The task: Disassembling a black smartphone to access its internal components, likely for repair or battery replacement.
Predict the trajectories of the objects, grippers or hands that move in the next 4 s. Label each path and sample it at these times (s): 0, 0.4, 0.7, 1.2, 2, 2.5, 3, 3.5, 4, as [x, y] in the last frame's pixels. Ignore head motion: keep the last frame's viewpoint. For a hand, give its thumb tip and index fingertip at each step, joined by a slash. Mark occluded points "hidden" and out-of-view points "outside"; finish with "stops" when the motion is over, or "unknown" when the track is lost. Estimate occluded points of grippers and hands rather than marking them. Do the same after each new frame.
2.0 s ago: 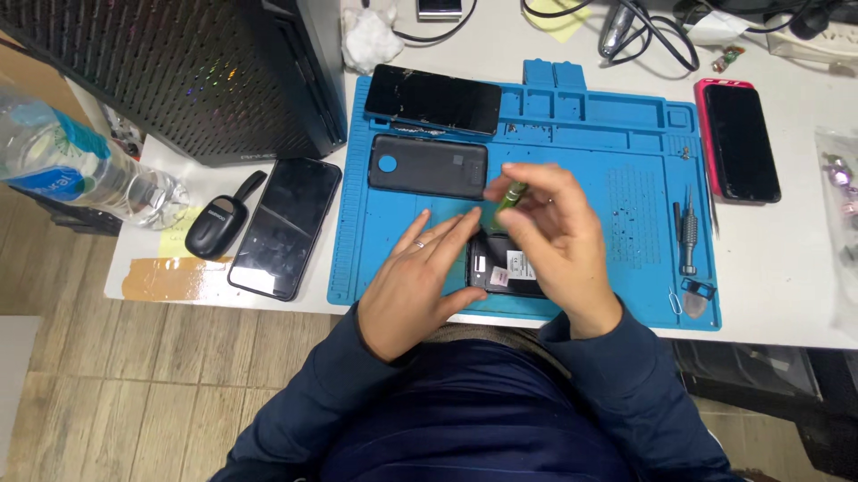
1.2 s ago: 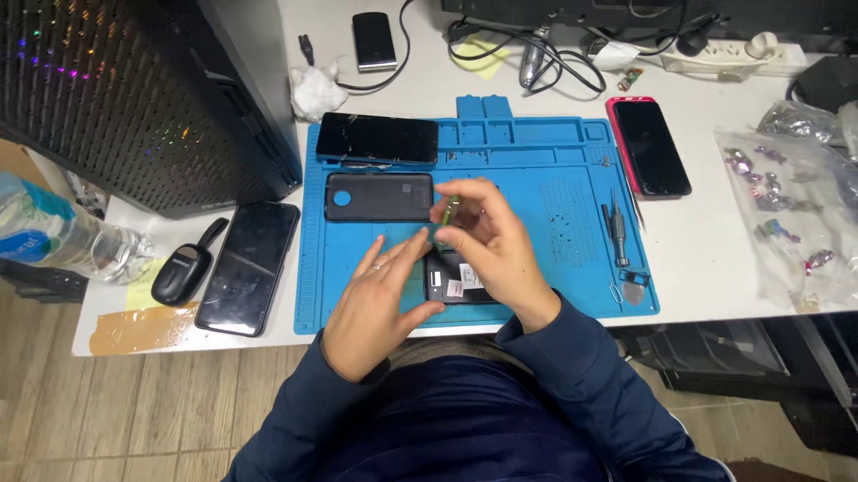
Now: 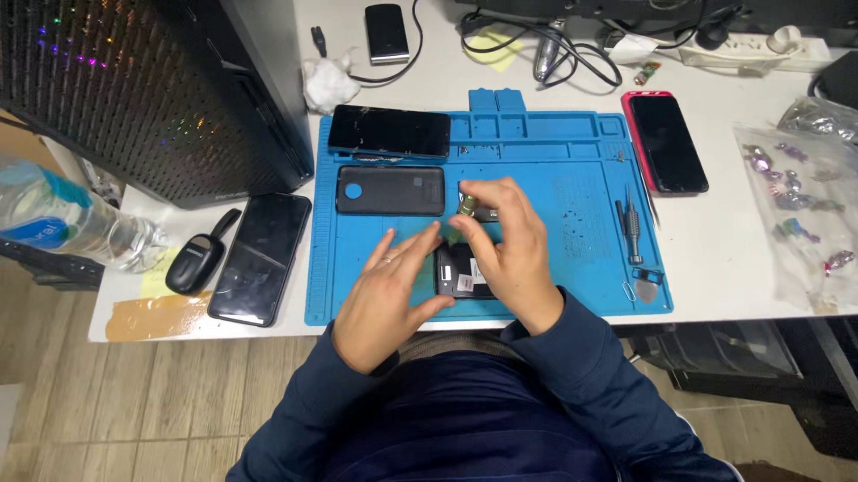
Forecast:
green precision screwdriver: [464, 214] [464, 218] [461, 227] [496, 206] [558, 244] [561, 244] [558, 244] [542, 245] [482, 243]
left hand: [451, 303]/[438, 222] [453, 304]/[437, 222] [452, 302]/[436, 220] [452, 299]/[443, 228] [458, 230]/[453, 231] [385, 224]/[388, 228] [394, 225]/[389, 230] [450, 315]/[453, 245] [452, 299]/[450, 235]
right hand: [455, 215]/[459, 183] [467, 218]/[467, 186] [460, 224]/[461, 188] [499, 202]/[525, 161] [560, 244]/[597, 211] [563, 241]/[600, 215] [562, 241]/[597, 216] [546, 243]/[582, 206] [478, 247]/[499, 210]

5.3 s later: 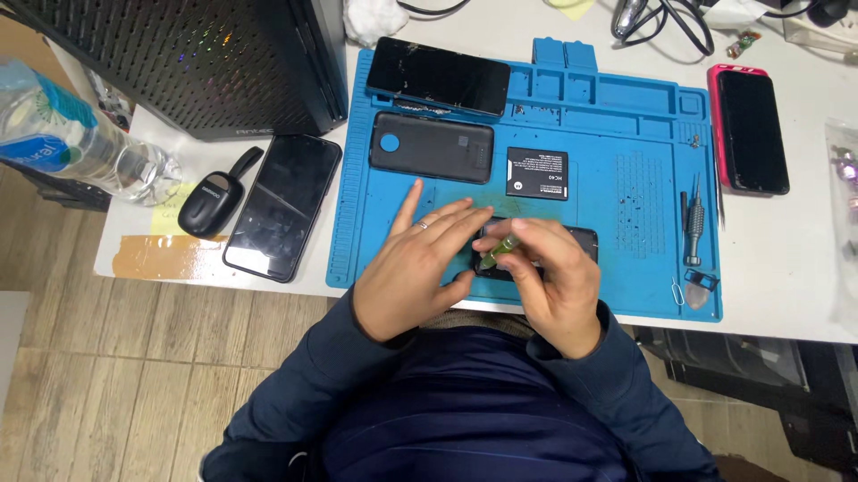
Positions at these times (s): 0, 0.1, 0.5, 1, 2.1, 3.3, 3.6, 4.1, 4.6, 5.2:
right hand: [505, 254]/[516, 227] [506, 255]/[510, 230] [478, 263]/[483, 238] [484, 262]/[496, 233] [485, 261]/[497, 223] [489, 256]/[506, 220] [480, 267]/[497, 229] [488, 267]/[477, 240] [481, 269]/[487, 229] [483, 268]/[490, 231]

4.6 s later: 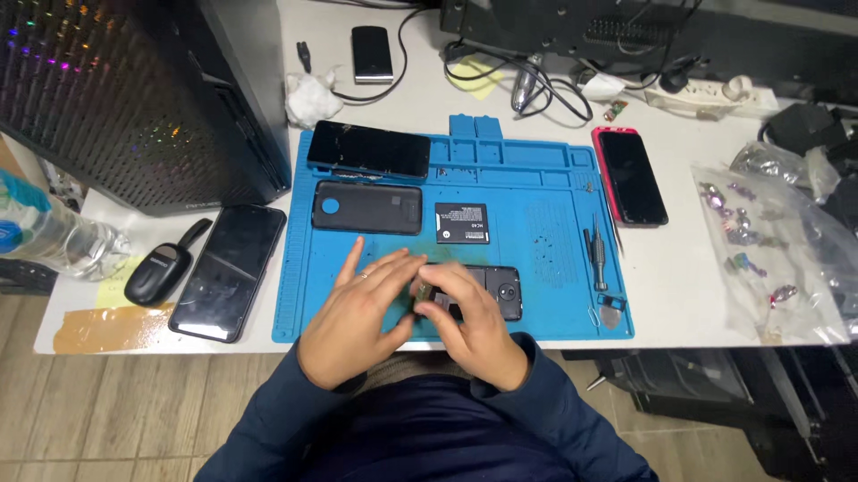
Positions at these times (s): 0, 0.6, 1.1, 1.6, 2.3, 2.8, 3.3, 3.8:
green precision screwdriver: [424, 292] [420, 292] [461, 276] [482, 284] [490, 283] [490, 281] [463, 285] [460, 287]
left hand: [408, 319]/[426, 261] [415, 326]/[422, 248] [418, 319]/[425, 247] [407, 322]/[408, 306] [360, 244]/[360, 247] [422, 308]/[427, 271] [424, 314]/[433, 267] [423, 316]/[430, 270]
right hand: [416, 306]/[414, 268] [418, 305]/[418, 271] [456, 288]/[484, 242] [475, 295]/[514, 251] [483, 295]/[524, 248] [483, 292]/[522, 247] [456, 299]/[489, 250] [453, 300]/[486, 253]

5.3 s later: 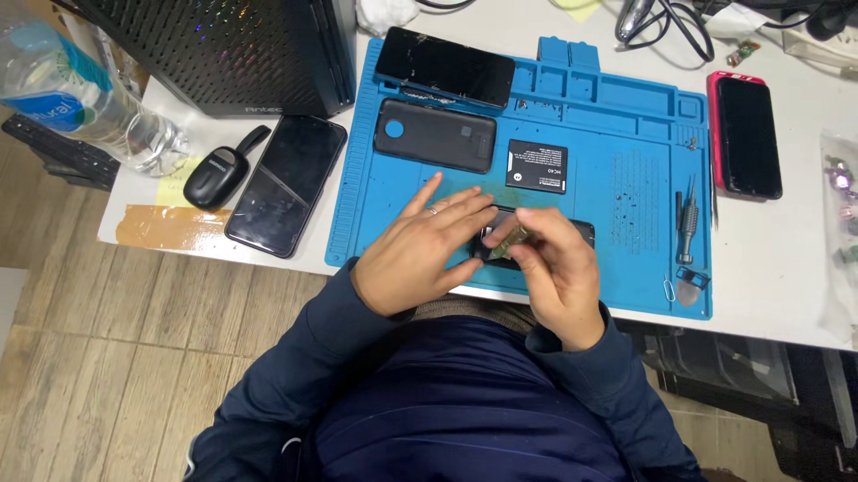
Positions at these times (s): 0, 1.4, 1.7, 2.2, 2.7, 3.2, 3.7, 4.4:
green precision screwdriver: [505, 242] [512, 238] [514, 237] [512, 247] [523, 238] [521, 247] [573, 241] [605, 247]
left hand: [480, 265]/[497, 213] [481, 269]/[498, 212] [485, 272]/[499, 213] [489, 275]/[500, 211] [486, 267]/[498, 213] [484, 265]/[499, 213] [490, 260]/[497, 245] [515, 248]/[518, 241]
right hand: [512, 244]/[515, 209] [516, 243]/[512, 208] [518, 239]/[517, 203] [502, 252]/[514, 209] [526, 241]/[541, 198] [515, 257]/[540, 214] [560, 243]/[621, 216] [594, 245]/[669, 225]

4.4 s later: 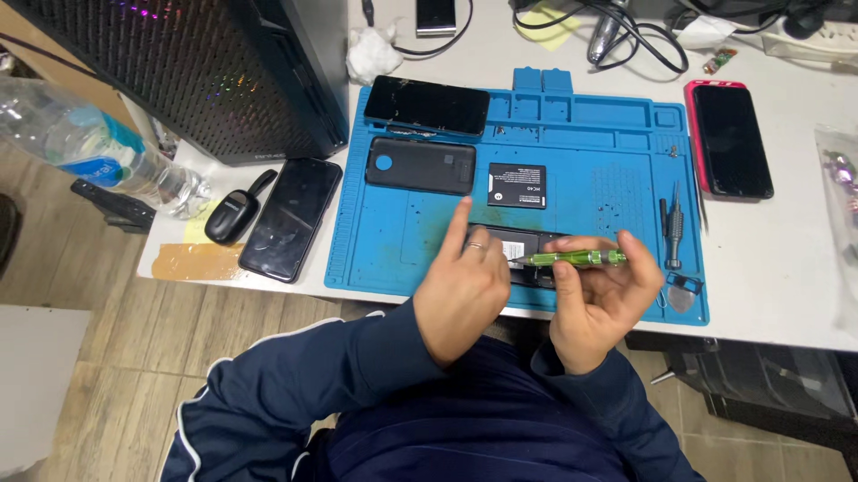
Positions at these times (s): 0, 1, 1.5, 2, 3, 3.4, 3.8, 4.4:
green precision screwdriver: [570, 258] [613, 242] [596, 250] [599, 250] [603, 249] [586, 213] [565, 201] [555, 206]
left hand: [493, 265]/[495, 258] [495, 280]/[491, 231] [479, 285]/[485, 204] [468, 296]/[461, 192] [460, 303]/[447, 200] [493, 285]/[480, 231] [531, 315]/[521, 248] [528, 310]/[519, 249]
right hand: [560, 257]/[626, 233] [606, 241]/[668, 221] [598, 247]/[646, 219] [599, 247]/[649, 220] [607, 245]/[654, 223] [582, 214]/[636, 170] [563, 199]/[599, 159] [551, 210]/[576, 164]

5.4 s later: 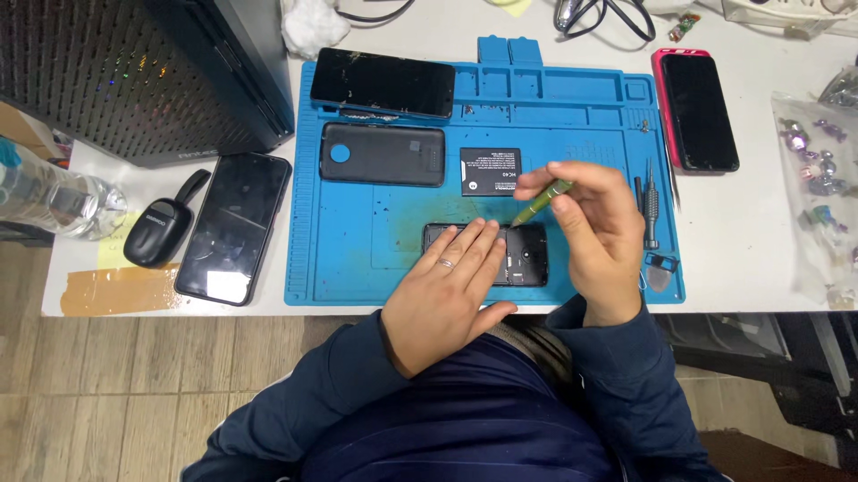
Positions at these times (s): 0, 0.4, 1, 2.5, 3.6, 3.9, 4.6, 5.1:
green precision screwdriver: [539, 204] [543, 197] [533, 200] [538, 196] [424, 206] [415, 199] [557, 197] [550, 197]
right hand: [554, 193]/[547, 166] [557, 190]/[562, 148] [542, 192]/[558, 168] [548, 195]/[566, 166] [469, 220]/[469, 212] [436, 211]/[432, 199] [544, 208]/[553, 194] [538, 208]/[547, 195]

